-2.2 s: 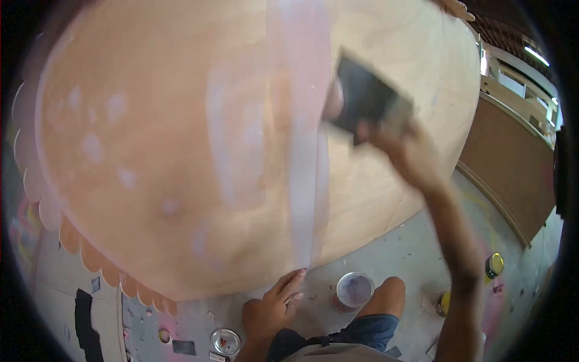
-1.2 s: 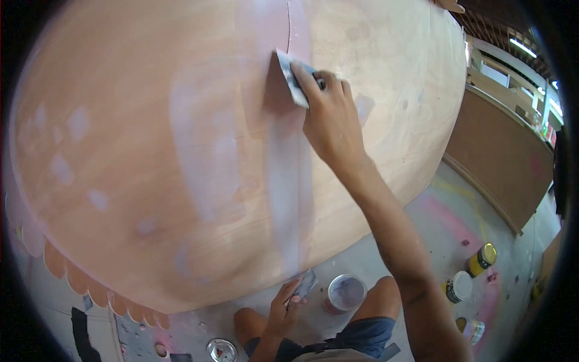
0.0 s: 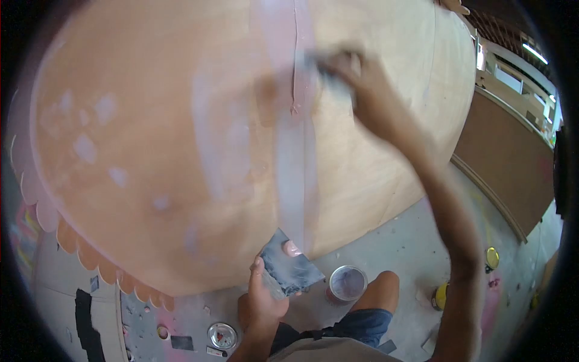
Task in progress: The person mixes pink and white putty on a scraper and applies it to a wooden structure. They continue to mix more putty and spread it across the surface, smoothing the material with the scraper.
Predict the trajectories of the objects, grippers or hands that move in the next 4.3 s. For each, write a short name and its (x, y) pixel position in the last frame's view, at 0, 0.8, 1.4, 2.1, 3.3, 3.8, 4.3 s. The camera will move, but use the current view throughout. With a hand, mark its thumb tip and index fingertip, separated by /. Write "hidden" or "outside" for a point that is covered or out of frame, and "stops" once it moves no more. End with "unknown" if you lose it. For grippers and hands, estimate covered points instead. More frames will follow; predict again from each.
metal scraper with taped grip: (327, 72) (283, 87) (287, 178) hidden (303, 21) (277, 67) (288, 190)
metal scraper with pink putty blob: (289, 264) (289, 265) (292, 264) (301, 270) (277, 262) stops
left hand: (253, 258)/(274, 247) (264, 261)/(279, 253) (267, 260)/(284, 251) (270, 264)/(288, 252) (242, 259)/(262, 249) (256, 259)/(269, 251) (258, 259)/(271, 250)
right hand: (358, 83)/(316, 62) (299, 101)/(275, 76) (311, 192)/(289, 172) (345, 17)/outside (319, 31)/(289, 10) (299, 81)/(272, 56) (309, 199)/(288, 178)

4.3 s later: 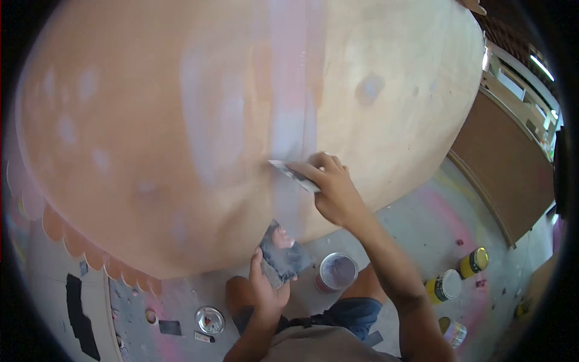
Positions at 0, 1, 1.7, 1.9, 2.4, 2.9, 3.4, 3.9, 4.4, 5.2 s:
metal scraper with taped grip: (295, 175) (322, 239) outside outside outside outside outside (317, 174) (307, 115) (285, 16)
metal scraper with pink putty blob: (282, 254) (281, 246) (278, 266) (271, 268) (268, 272) (286, 261) (277, 252) (255, 251) (279, 248) (274, 248)
left hand: (257, 250)/(271, 240) (287, 275)/(289, 251) (281, 277)/(280, 256) (274, 279)/(271, 259) (267, 280)/(268, 263) (282, 270)/(284, 255) (253, 252)/(272, 240) (206, 242)/(239, 215) (237, 243)/(266, 227) (269, 251)/(260, 234)
right hand: (318, 186)/(296, 161) (337, 236)/(319, 230) unknown

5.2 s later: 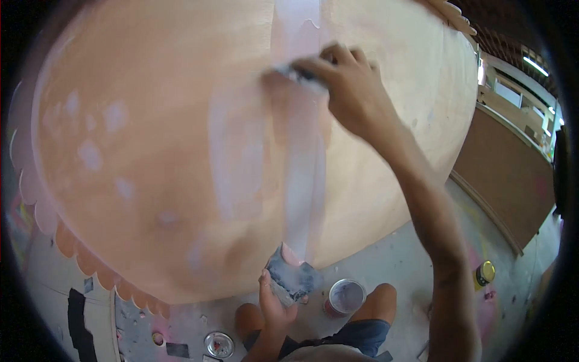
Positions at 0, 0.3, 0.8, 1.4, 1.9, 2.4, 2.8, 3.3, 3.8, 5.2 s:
metal scraper with taped grip: (300, 77) (330, 292) (323, 150) (302, 19) (314, 216) (368, 236) (349, 270) (373, 15) outside (401, 200)
metal scraper with pink putty blob: (290, 275) (288, 271) (299, 285) (293, 281) (296, 282) (312, 270) (324, 262) (293, 287) (283, 294) (298, 278)
left hand: (287, 277)/(277, 263) (268, 267)/(288, 251) (262, 282)/(288, 267) (264, 278)/(281, 268) (266, 279)/(286, 268) (277, 272)/(299, 257) (322, 285)/(319, 265) (291, 308)/(295, 291) (280, 301)/(278, 286) (265, 276)/(289, 266)
right hand: (334, 80)/(303, 64) (330, 314)/(317, 294) outside (320, 33)/(300, 11) (330, 231)/(307, 212) (360, 264)/(361, 246) (365, 269)/(348, 261) (385, 32)/(371, 4) outside (388, 209)/(375, 182)

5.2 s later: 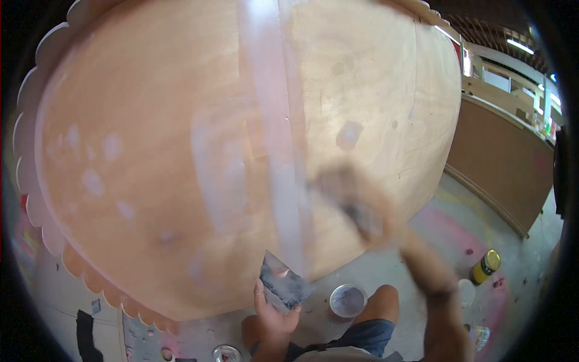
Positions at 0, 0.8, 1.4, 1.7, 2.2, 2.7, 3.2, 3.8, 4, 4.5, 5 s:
metal scraper with taped grip: (348, 204) (291, 71) (264, 23) (274, 104) (321, 294) (330, 310) (313, 351) (312, 327) (334, 302) (302, 309) (299, 293)
metal scraper with pink putty blob: (282, 283) (279, 292) (282, 297) (281, 298) (304, 311) (292, 308) (285, 321) (268, 335) (278, 350) (256, 321) (255, 338)
left hand: (252, 283)/(274, 272) (247, 291)/(264, 278) (255, 296)/(264, 287) (261, 299)/(272, 288) (273, 304)/(291, 293) (271, 320)/(278, 297) (258, 310)/(277, 309) (246, 327)/(266, 322) (255, 341)/(274, 333) (256, 330)/(260, 318) (243, 327)/(242, 321)
right hand: (341, 213)/(316, 191) outside (280, 33)/(262, 15) (295, 116)/(274, 101) (326, 302)/(315, 285) (338, 310)/(334, 308) (304, 358)/(305, 338) (317, 325)/(314, 316) (315, 324)/(330, 316) (308, 303)/(305, 305) (303, 290)/(298, 287)

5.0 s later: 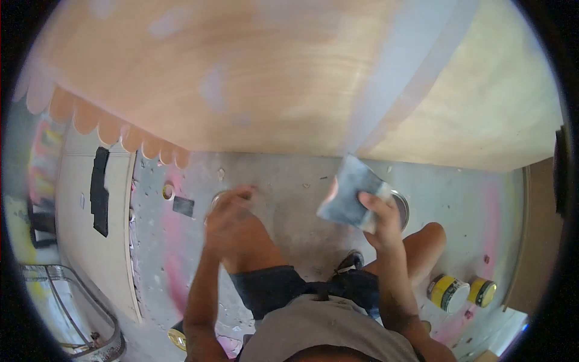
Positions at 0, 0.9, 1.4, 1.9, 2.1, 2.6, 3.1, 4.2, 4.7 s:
metal scraper with taped grip: (353, 194) (323, 164) (325, 167) (327, 163) (326, 179) (259, 197) (253, 193) (263, 161) (264, 165)
metal scraper with pink putty blob: (259, 216) (252, 225) (253, 225) (252, 226) (253, 221) (245, 202) (232, 200) (219, 223) (224, 223)
left hand: (245, 209)/(248, 197) (245, 233)/(252, 224) (245, 232)/(250, 223) (245, 233)/(252, 225) (245, 224)/(254, 219) (232, 195)/(244, 194) (232, 205)/(230, 192) (220, 231)/(218, 219) (224, 229)/(221, 218)
right hand: (363, 194)/(356, 182) (324, 162)/(323, 161) (326, 166)/(328, 164) (329, 162)/(332, 160) (327, 179)/(332, 176) (274, 210)/(261, 191) (255, 192)/(255, 188) (262, 160)/(265, 156) (263, 165)/(265, 163)

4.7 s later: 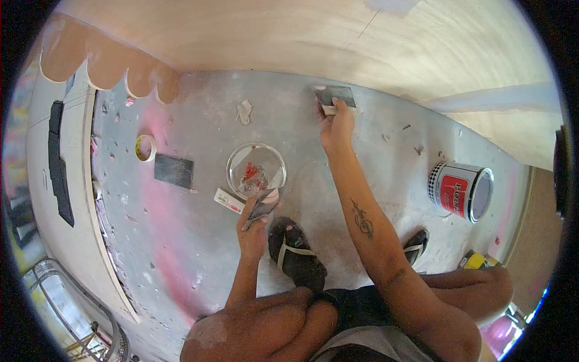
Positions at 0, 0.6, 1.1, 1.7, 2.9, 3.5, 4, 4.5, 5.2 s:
metal scraper with taped grip: (336, 99) (261, 85) (255, 73) (256, 82) hidden (435, 148) (469, 153) (471, 181) (471, 186)
metal scraper with pink putty blob: (263, 206) (231, 207) (224, 210) (230, 207) (343, 199) (412, 222) (368, 157) (435, 208) (449, 213)
left hand: (266, 219)/(256, 195) (234, 225)/(226, 201) (226, 227)/(224, 204) (229, 224)/(228, 202) (288, 173)/(312, 162) (383, 196)/(387, 189) (301, 173)/(314, 154) (435, 229)/(429, 171) (430, 182)/(430, 172)
right hand: (336, 98)/(334, 95) (261, 79)/(261, 77) (257, 65)/(261, 58) (253, 81)/(255, 81) (350, 179)/(349, 157) (447, 158)/(420, 156) (488, 164)/(466, 148) (497, 184)/(479, 155) (455, 194)/(469, 175)

